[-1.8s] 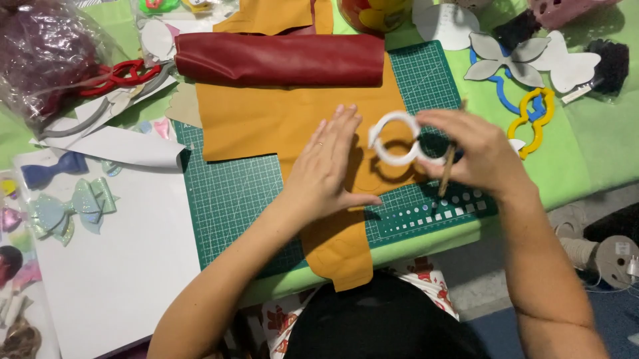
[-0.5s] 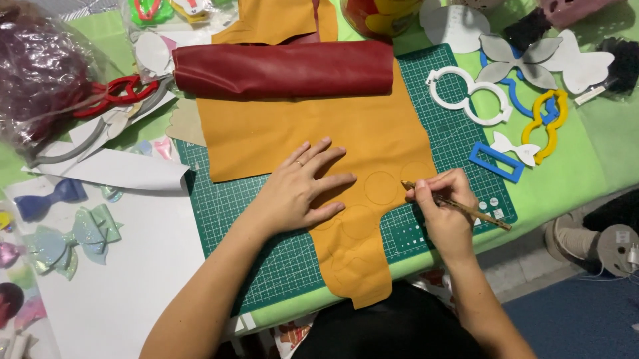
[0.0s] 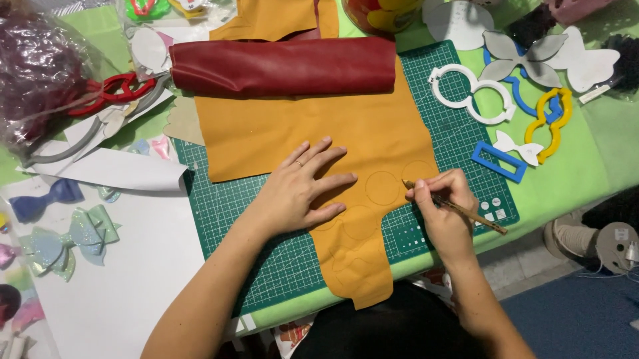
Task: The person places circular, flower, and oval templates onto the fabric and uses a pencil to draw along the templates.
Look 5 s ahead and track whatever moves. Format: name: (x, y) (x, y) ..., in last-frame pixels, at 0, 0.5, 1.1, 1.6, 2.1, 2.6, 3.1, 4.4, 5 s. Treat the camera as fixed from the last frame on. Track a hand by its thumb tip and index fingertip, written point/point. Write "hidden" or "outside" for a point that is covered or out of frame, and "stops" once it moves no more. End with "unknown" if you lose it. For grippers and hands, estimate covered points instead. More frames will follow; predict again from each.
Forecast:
brown pencil: (455, 207) (460, 217) (453, 216) (493, 198) (490, 198) (493, 202) (484, 214) (423, 213) (458, 232)
left hand: (345, 207)/(356, 177) (347, 207)/(357, 177) (347, 207)/(358, 178) (347, 206)/(360, 177) (349, 206)/(361, 177) (350, 206)/(361, 176) (349, 206)/(360, 176) (347, 226)/(356, 174) (350, 224)/(358, 172)
right hand: (420, 178)/(427, 192) (425, 185)/(434, 200) (420, 185)/(429, 200) (460, 167)/(465, 182) (455, 167)/(462, 181) (463, 171)/(469, 186) (442, 178)/(449, 192) (384, 190)/(394, 202) (426, 179)/(441, 171)

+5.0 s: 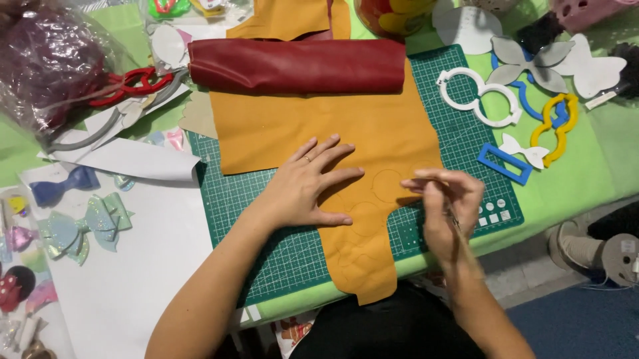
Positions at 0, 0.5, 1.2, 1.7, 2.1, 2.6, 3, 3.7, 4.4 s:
brown pencil: (459, 232) (582, 84) (594, 66) (510, 119) (408, 157) (424, 153) (426, 155) (432, 166) (424, 164)
grey four-petal flower template: (529, 65) (529, 65) (553, 45) (423, 86) (354, 150) (354, 140) (354, 140) (359, 138) (359, 144)
left hand: (353, 223)/(362, 172) (307, 177)/(318, 144) (326, 207)/(322, 177) (329, 167)/(314, 114) (341, 146)/(326, 108) (339, 142)/(335, 109) (341, 141)/(341, 106) (345, 144)/(344, 112) (349, 156)/(359, 149)
right hand: (429, 180)/(443, 172) (550, 74)/(575, 65) (574, 49)/(590, 31) (452, 101)/(459, 82) (386, 151)/(388, 131) (399, 154)/(394, 136) (401, 162)/(398, 143) (410, 157)/(402, 152) (406, 154)/(396, 149)

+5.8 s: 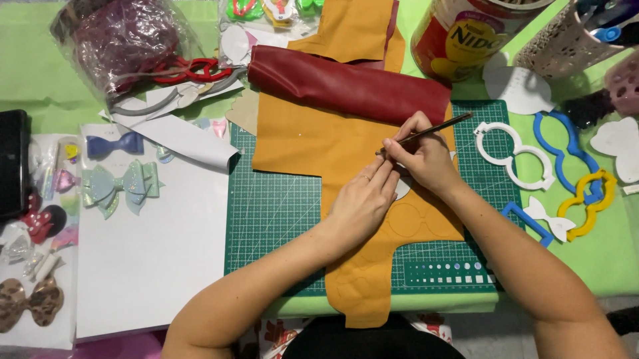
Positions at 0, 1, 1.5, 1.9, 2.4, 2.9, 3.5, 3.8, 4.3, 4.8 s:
brown pencil: (425, 133) (425, 136) (442, 142) (453, 152) (460, 163) (422, 136) (461, 126) (465, 143) (459, 148) (462, 134)
grey four-petal flower template: (403, 182) (403, 183) (403, 172) (405, 168) (411, 171) (406, 172) (414, 170) stops
left hand: (398, 191)/(398, 169) (398, 191)/(399, 168) (395, 193)/(401, 166) (397, 196)/(409, 169) (401, 194)/(411, 170) (401, 196)/(409, 174) (400, 196)/(410, 172) (403, 195)/(413, 171) stops
right hand: (383, 143)/(399, 139) (386, 142)/(400, 140) (404, 146)/(421, 144) (412, 152)/(428, 152) (422, 164)/(438, 164) (393, 145)/(408, 141) (415, 137)/(431, 132) (420, 151)/(436, 150) (418, 158)/(434, 156) (427, 149)/(438, 145)

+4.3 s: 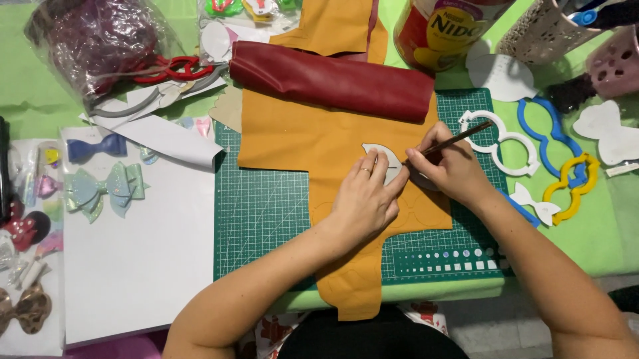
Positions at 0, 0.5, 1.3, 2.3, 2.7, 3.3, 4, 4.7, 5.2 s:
brown pencil: (447, 143) (450, 128) (446, 139) (470, 127) (459, 140) (487, 133) (490, 137) stops
left hand: (394, 196)/(405, 168) (393, 197)/(405, 169) (396, 195)/(407, 169) (427, 215)/(429, 168) (431, 214)/(432, 166) (440, 205)/(435, 159) (440, 198)/(436, 155) stops
right hand: (407, 154)/(423, 151) (415, 145)/(427, 140) (410, 156)/(423, 150) (429, 137)/(447, 134) (424, 145)/(442, 141) (443, 135)/(460, 135) (448, 133)/(466, 135) stops

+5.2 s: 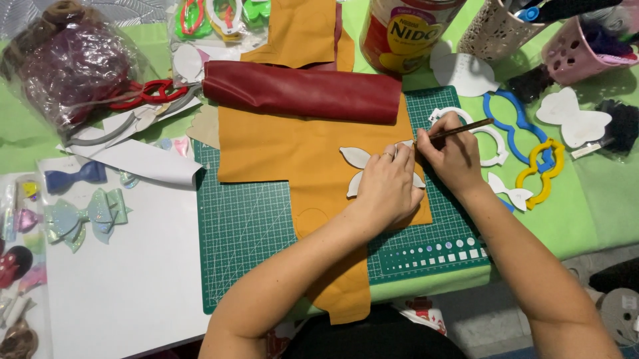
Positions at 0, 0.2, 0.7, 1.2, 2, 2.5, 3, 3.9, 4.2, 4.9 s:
brown pencil: (452, 132) (452, 128) (444, 121) (457, 120) (424, 145) (431, 141) (443, 105) (434, 151) (452, 154) (465, 169)
grey four-petal flower template: (376, 169) (376, 168) (381, 162) (388, 162) stops
left hand: (415, 187)/(410, 149) (415, 187)/(409, 147) (408, 196)/(406, 157) (393, 202)/(414, 174) (395, 202)/(412, 177) (394, 203)/(410, 178) (391, 201)/(413, 176) (395, 204)/(409, 177) (394, 203)/(416, 174) (395, 203)/(419, 174)
right hand: (419, 131)/(435, 133) (415, 132)/(432, 132) (416, 139)/(420, 133) (426, 130)/(439, 126) (409, 152)/(417, 148) (401, 156)/(411, 148) (416, 125)/(428, 119) (402, 156)/(416, 151) (423, 157)/(434, 153) (437, 171)/(450, 171)

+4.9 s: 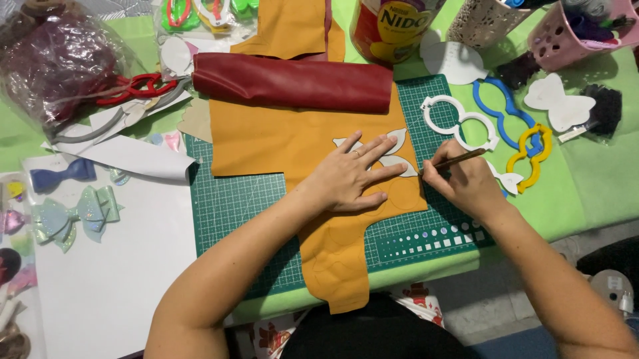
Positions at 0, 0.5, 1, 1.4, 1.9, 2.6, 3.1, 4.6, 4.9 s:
brown pencil: (452, 161) (443, 151) (413, 139) (421, 141) (419, 142) (415, 146) (423, 141) (428, 153) (441, 144)
left hand: (385, 196)/(408, 167) (384, 196)/(408, 167) (387, 198)/(398, 170) (388, 197)/(391, 173) (388, 198)/(391, 174) (388, 198)/(389, 174) (388, 197)/(391, 173) (388, 189)/(401, 150) (386, 190)/(401, 149)
right hand: (425, 163)/(437, 163) (417, 156)/(430, 155) (384, 146)/(396, 144) (389, 151)/(402, 147) (386, 153)/(400, 148) (382, 152)/(395, 150) (389, 153)/(401, 150) (393, 160)/(405, 158) (411, 159)/(422, 155)

